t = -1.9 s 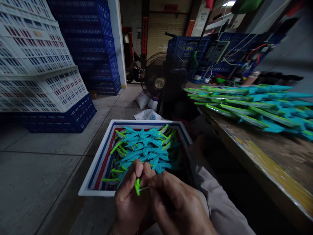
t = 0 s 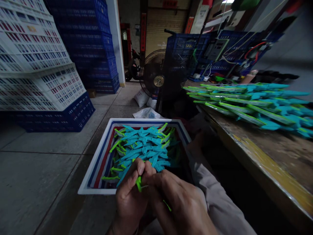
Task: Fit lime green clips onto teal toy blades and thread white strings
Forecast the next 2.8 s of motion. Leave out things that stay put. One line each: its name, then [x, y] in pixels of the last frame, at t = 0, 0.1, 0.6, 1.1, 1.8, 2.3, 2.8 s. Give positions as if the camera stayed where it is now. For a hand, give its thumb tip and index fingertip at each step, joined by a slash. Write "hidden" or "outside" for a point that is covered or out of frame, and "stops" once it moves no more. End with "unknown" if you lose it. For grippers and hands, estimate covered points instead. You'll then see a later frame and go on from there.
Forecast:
teal and lime toy blade: [140, 193] [140, 193] [139, 194] [140, 191] [156, 207] [154, 199] [157, 207]
white string: [144, 187] [144, 187] [144, 187] hidden hidden [164, 177] [157, 186]
left hand: [136, 170]/[139, 178] [136, 170]/[138, 178] [135, 171]/[138, 180] [138, 170]/[141, 178] [153, 166]/[155, 173] [162, 183]/[160, 179] [159, 181]/[160, 186]
right hand: [154, 187]/[148, 192] [155, 186]/[147, 189] [156, 187]/[148, 192] [151, 188]/[146, 196] [162, 186]/[150, 185] unknown

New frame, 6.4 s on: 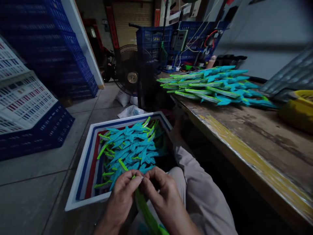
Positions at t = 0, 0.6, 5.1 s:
teal and lime toy blade: [152, 221] [149, 217] [237, 84]
right hand: [144, 177]/[145, 188] [147, 181]/[140, 182] unknown

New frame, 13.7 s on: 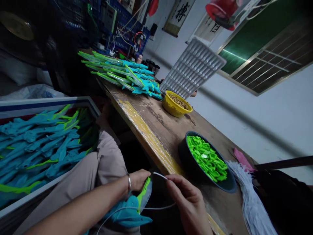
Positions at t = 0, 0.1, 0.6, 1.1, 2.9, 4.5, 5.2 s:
teal and lime toy blade: [115, 219] [122, 217] [125, 221] [126, 234] outside hidden hidden
lime green clip: [149, 178] [151, 174] [162, 168] [167, 176] hidden hidden hidden
white string: [152, 208] [156, 200] [155, 209] [157, 219] outside hidden hidden
left hand: [159, 168]/[158, 177] [157, 167]/[159, 174] [160, 170]/[160, 178] [167, 178]/[165, 186] outside unknown
right hand: [166, 181]/[164, 181] [167, 180]/[165, 182] [169, 175]/[165, 180] [170, 181]/[167, 187] outside unknown

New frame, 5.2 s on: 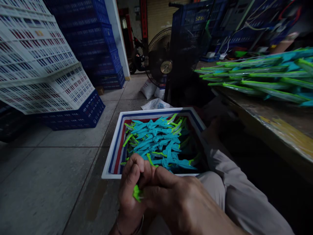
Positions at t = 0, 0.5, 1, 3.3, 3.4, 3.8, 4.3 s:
teal and lime toy blade: [137, 196] [139, 198] [140, 198] hidden hidden [146, 200] [147, 194]
white string: [146, 189] [148, 188] [145, 200] hidden hidden hidden hidden

